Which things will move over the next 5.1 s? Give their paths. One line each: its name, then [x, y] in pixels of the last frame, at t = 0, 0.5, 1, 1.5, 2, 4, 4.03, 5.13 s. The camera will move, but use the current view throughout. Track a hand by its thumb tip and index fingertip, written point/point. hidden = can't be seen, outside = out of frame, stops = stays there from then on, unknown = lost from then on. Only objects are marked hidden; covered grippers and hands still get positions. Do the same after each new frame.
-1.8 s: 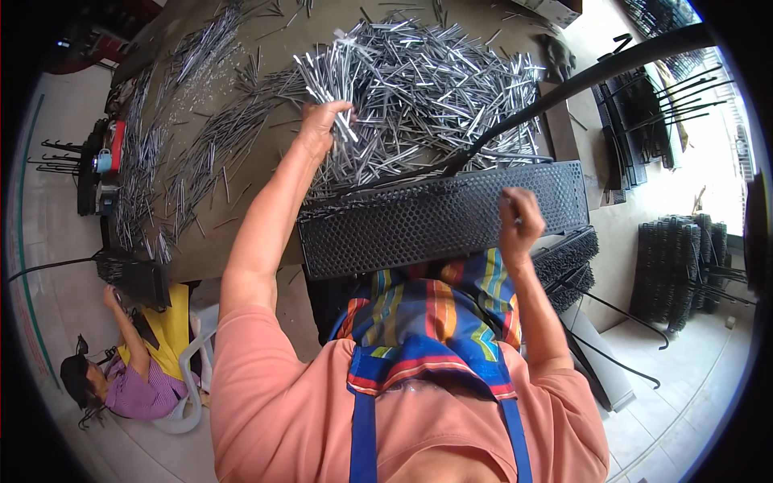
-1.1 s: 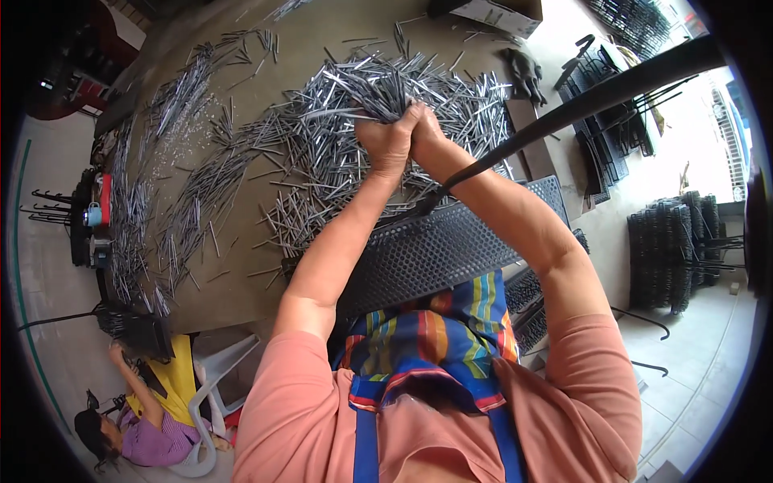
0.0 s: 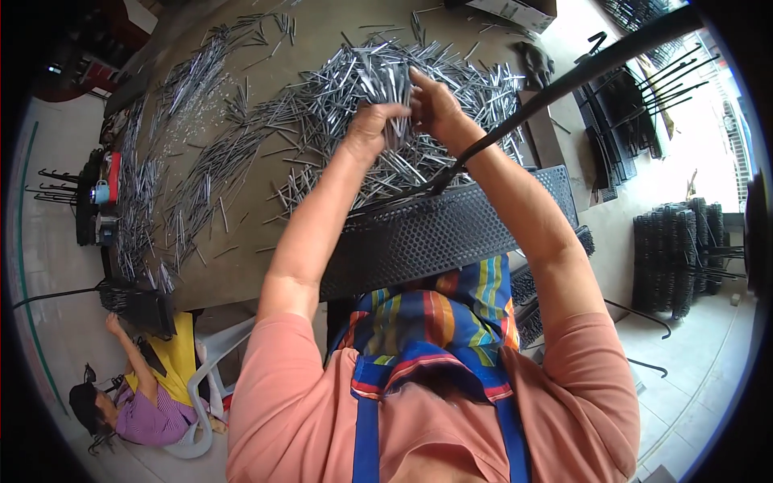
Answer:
bundle of thin metal strips: [389, 94] [350, 119] [358, 118] [251, 210] [325, 285] [331, 309] [331, 309] [327, 303]
left hand: [407, 110]/[410, 98] [364, 137]/[363, 130] [340, 93]/[336, 93] [262, 205]/[255, 205] [350, 299]/[348, 278] [347, 314]/[342, 301] [347, 314]/[342, 301] [345, 310]/[340, 295]
right hand: [411, 72]/[397, 92] [441, 95]/[437, 85] [385, 137]/[385, 143] [519, 124]/[518, 117] [357, 283]/[342, 240] [313, 243]/[311, 239] [313, 243]/[310, 240] [306, 255]/[305, 245]

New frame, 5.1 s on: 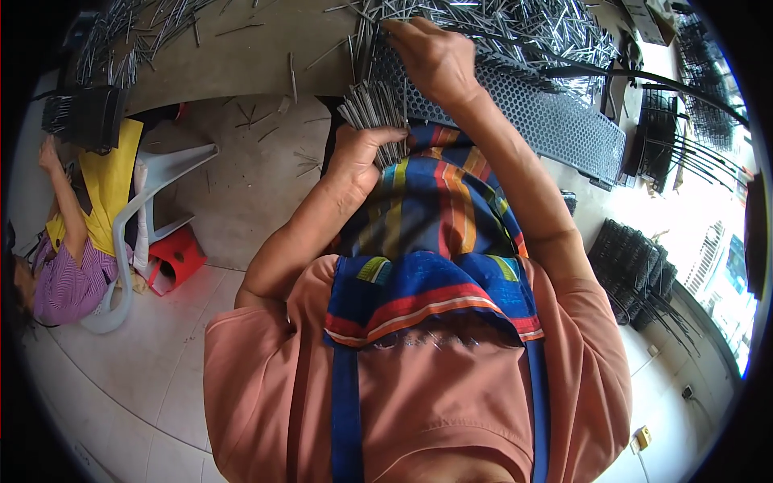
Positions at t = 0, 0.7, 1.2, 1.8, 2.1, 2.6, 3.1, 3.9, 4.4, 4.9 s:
bundle of thin metal strips: [379, 118] [387, 124] [387, 126] [385, 119] [388, 124] [396, 124] [399, 124] [398, 123] [396, 120] [396, 117]
left hand: [404, 134]/[400, 115] [410, 140]/[408, 128] [411, 144]/[411, 130] [408, 137]/[410, 119] [415, 142]/[414, 124] [417, 139]/[416, 134] [421, 140]/[418, 136] [420, 140]/[418, 134] [417, 134]/[420, 131] [416, 129]/[419, 125]
right hand: [391, 46]/[394, 36] [433, 35]/[438, 30] [417, 43]/[420, 35] [428, 68]/[429, 62] [438, 90]/[439, 96] [441, 37]/[442, 32] [441, 35]/[443, 29] [442, 43]/[445, 36] [429, 36]/[430, 30] [423, 43]/[422, 33]

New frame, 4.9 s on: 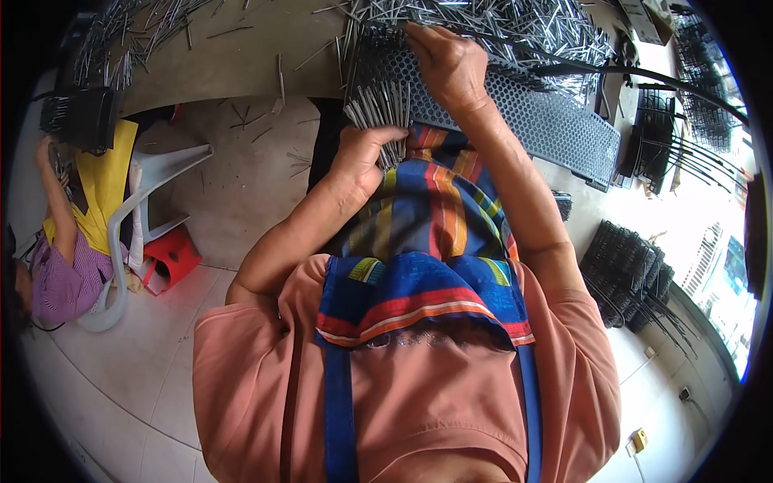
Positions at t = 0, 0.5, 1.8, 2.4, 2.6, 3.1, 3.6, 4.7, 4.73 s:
bundle of thin metal strips: [383, 117] [387, 120] [388, 127] [390, 132] [396, 132] [396, 124] [405, 128] stops
left hand: [403, 129]/[406, 125] [411, 138]/[411, 124] [409, 142]/[411, 138] [413, 147]/[414, 140] [418, 147]/[419, 145] [417, 140]/[418, 136] [426, 141]/[428, 131] [430, 139]/[433, 135] [430, 139]/[433, 135]
right hand: [409, 43]/[408, 33] [416, 97]/[418, 100] [441, 50]/[445, 42] [474, 62]/[473, 62] [466, 53]/[469, 48] [445, 46]/[447, 38] [442, 108]/[444, 111] [462, 51]/[464, 44] [461, 51]/[462, 45]

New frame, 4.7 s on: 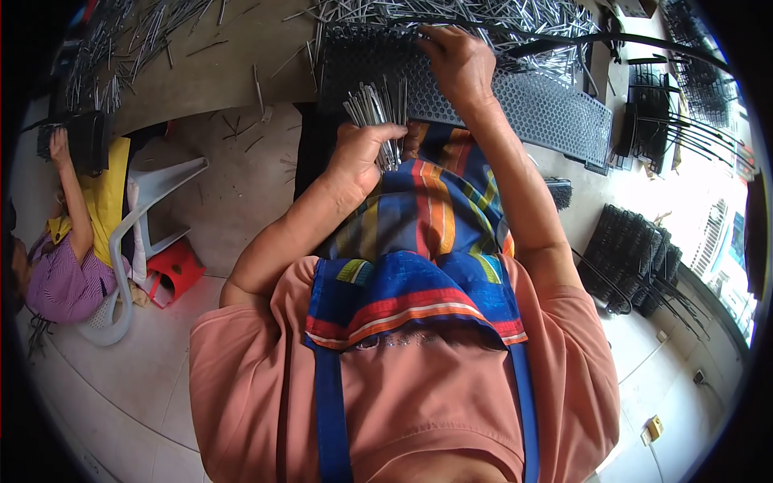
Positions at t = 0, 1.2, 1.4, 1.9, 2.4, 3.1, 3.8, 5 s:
bundle of thin metal strips: [380, 117] [394, 119] [397, 119] [399, 116] [401, 116] [399, 122] [391, 114] [341, 119]
left hand: [403, 129]/[407, 125] [420, 131]/[422, 124] [420, 133]/[424, 125] [421, 134]/[427, 123] [423, 136]/[427, 123] [418, 138]/[423, 125] [412, 129]/[418, 119] [363, 125]/[367, 121]
right hand: [426, 38]/[427, 32] [458, 53]/[460, 46] [450, 49]/[452, 41] [454, 55]/[454, 44] [448, 68]/[450, 62] [484, 49]/[492, 46] [463, 52]/[466, 46] [363, 35]/[363, 27]

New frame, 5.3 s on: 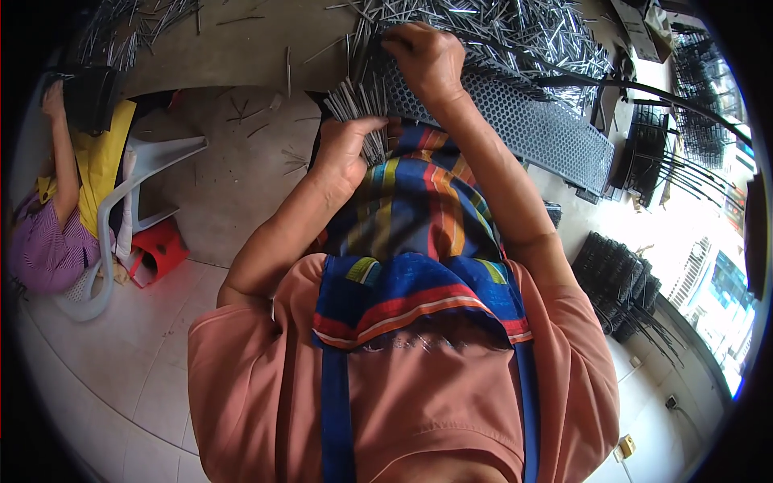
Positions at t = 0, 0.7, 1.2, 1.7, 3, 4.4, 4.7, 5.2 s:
bundle of thin metal strips: [362, 112] [382, 148] [374, 126] [376, 116] [377, 115] [387, 141] [387, 128] [389, 119]
left hand: [386, 121]/[390, 114] [397, 168]/[401, 158] [394, 138]/[398, 131] [396, 127]/[399, 112] [398, 124]/[400, 115] [404, 156]/[409, 148] [406, 140]/[410, 134] [409, 127]/[413, 121]
right hand: [388, 41]/[393, 33] [433, 38]/[437, 35] [415, 45]/[420, 38] [400, 91]/[406, 94] [423, 47]/[425, 37] [460, 56]/[462, 50] [446, 61]/[447, 56] [436, 49]/[440, 43]

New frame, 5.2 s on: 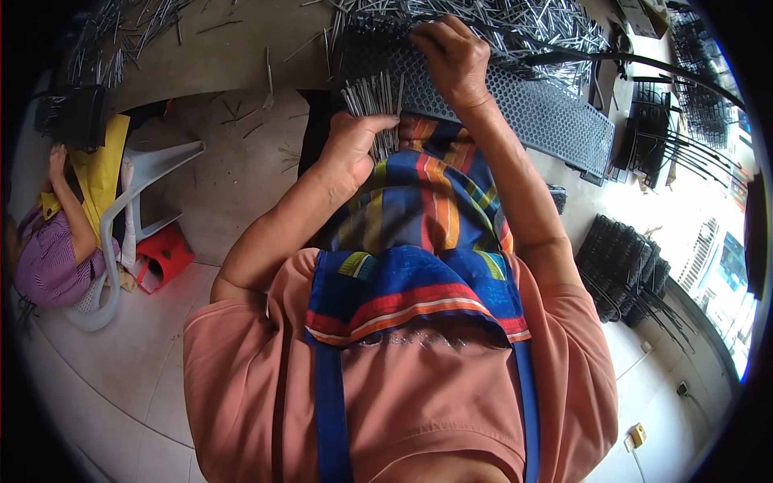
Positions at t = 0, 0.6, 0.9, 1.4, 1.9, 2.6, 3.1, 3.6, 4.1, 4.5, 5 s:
bundle of thin metal strips: [374, 110] [376, 107] [380, 112] [379, 114] [381, 113] [381, 108] [376, 127] [381, 130] [380, 113] stops
left hand: [396, 116]/[401, 110] [396, 117]/[400, 111] [405, 124]/[408, 113] [400, 122]/[404, 112] [403, 123]/[408, 118] [407, 119]/[411, 110] [397, 136]/[403, 125] [399, 144]/[406, 135] [401, 124]/[405, 118] [401, 121]/[405, 112] [399, 123]/[402, 112]
right hand: [417, 35]/[421, 28] [429, 44]/[425, 29] [415, 95]/[415, 86] [466, 41]/[468, 37] [454, 47]/[454, 40] [437, 51]/[442, 44] [475, 54]/[476, 51] [471, 49]/[476, 46] [457, 49]/[459, 44] [452, 44]/[452, 34] [456, 53]/[461, 48]

